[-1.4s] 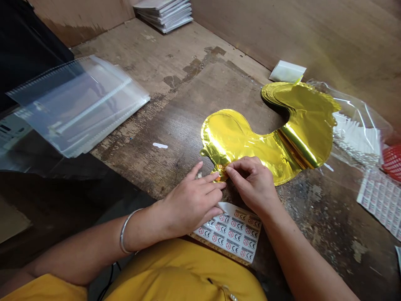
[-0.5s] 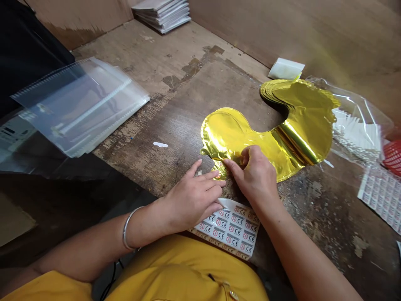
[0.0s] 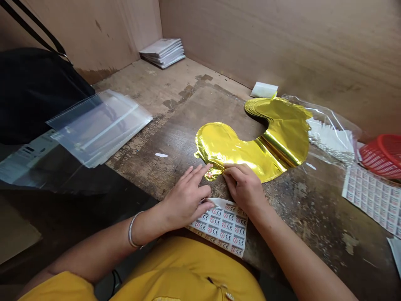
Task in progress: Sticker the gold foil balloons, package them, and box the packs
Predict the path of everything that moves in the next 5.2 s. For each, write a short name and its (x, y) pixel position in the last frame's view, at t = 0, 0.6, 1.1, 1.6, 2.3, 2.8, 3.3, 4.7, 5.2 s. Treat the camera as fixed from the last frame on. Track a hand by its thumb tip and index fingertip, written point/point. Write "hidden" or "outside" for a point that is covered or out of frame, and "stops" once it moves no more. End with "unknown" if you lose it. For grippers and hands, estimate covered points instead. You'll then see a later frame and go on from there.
sheet of CE warning stickers: (221, 224) (228, 233) (224, 222) (224, 222) (239, 237) (278, 234) (346, 218) hidden outside
left hand: (211, 204)/(204, 200) (228, 213)/(222, 212) (230, 203)/(222, 198) (224, 199)/(220, 197) (270, 240)/(257, 237) (331, 209)/(288, 189) (319, 198)/(281, 178) (265, 226)/(258, 217) (247, 155)/(253, 142)
right hand: (224, 174)/(220, 175) (226, 172)/(222, 171) (246, 154)/(244, 152) (305, 109)/(305, 112) outside/(277, 220) (342, 276)/(308, 253) outside/(397, 244) unknown

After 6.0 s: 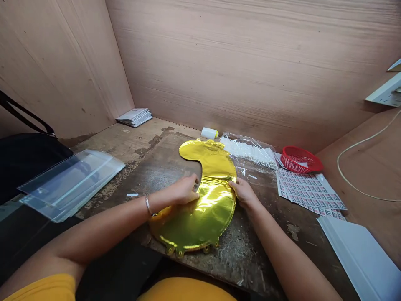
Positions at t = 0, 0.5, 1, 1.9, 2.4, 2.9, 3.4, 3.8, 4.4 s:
stack of gold foil C balloons: (216, 181) (206, 185) (204, 189) (206, 191) (207, 187) (205, 190) stops
white balloon packaging card with gold C: (363, 259) (363, 259) (363, 259) (363, 259) (363, 259) (363, 259) (363, 259) (363, 259) outside
left hand: (197, 196)/(198, 186) (197, 180)/(200, 171) (204, 184)/(206, 173) (191, 149)/(188, 149) (186, 141)/(183, 139) (203, 177)/(208, 170) (162, 216)/(161, 203) (159, 211)/(162, 206) (234, 258)/(237, 253)
right hand: (224, 179)/(223, 181) (218, 184)/(218, 184) (209, 205)/(210, 189) (196, 222)/(194, 201) (195, 221)/(194, 200) (199, 213)/(201, 193) (198, 211)/(203, 191) (203, 213)/(206, 193) outside

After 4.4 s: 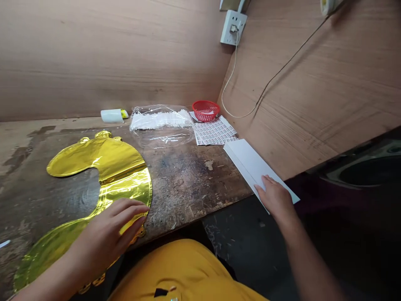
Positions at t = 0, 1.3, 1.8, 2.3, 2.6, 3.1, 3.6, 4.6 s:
white balloon packaging card with gold C: (258, 170) (204, 202) (194, 205) (198, 240) (192, 226) (191, 227) (188, 229) hidden
left hand: (144, 219)/(150, 212) (204, 196)/(202, 189) (191, 201)/(193, 195) (187, 203)/(188, 206) (194, 196)/(189, 203) (195, 208)/(196, 207) (196, 213)/(198, 214) (134, 222)/(142, 213)
right hand: (258, 184)/(260, 176) (221, 192)/(222, 176) (211, 197)/(205, 193) (212, 192)/(210, 194) (212, 198)/(213, 204) (209, 196)/(204, 192) (205, 200)/(201, 203) unknown

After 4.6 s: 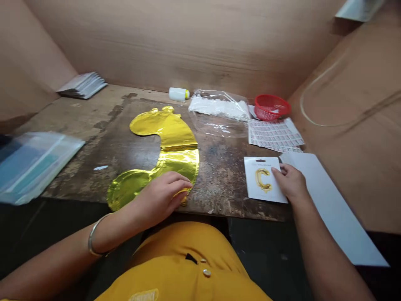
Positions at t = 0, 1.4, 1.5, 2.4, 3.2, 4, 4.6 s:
gold foil C balloon: hidden (171, 185) (175, 176) (172, 161) (168, 155) (172, 160) (173, 162)
left hand: (186, 191)/(192, 187) (129, 153)/(140, 158) (136, 149)/(146, 148) (152, 186)/(161, 178) (152, 175)/(155, 161) (155, 171)/(160, 157) (174, 212)/(179, 190)

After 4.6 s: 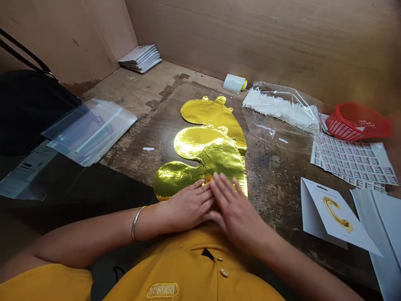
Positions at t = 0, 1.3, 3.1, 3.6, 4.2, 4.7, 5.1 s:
right hand: (216, 202)/(215, 176) (213, 187)/(206, 172) (244, 201)/(231, 188) (239, 168)/(234, 172) (236, 165)/(241, 174) (215, 176)/(219, 153) (216, 176)/(220, 154)

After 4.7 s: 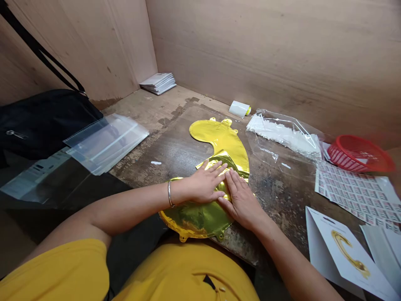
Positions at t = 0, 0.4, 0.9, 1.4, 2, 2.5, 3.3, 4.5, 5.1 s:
gold foil C balloon: (224, 177) (225, 177) (223, 176) (228, 176) (226, 189) (222, 201) (227, 191) (226, 188) (224, 206)
left hand: (225, 192)/(228, 169) (222, 179)/(226, 161) (220, 163)/(222, 151) (222, 186)/(225, 171) (216, 209)/(215, 212) (207, 207)/(206, 209) (210, 192)/(207, 192) unknown

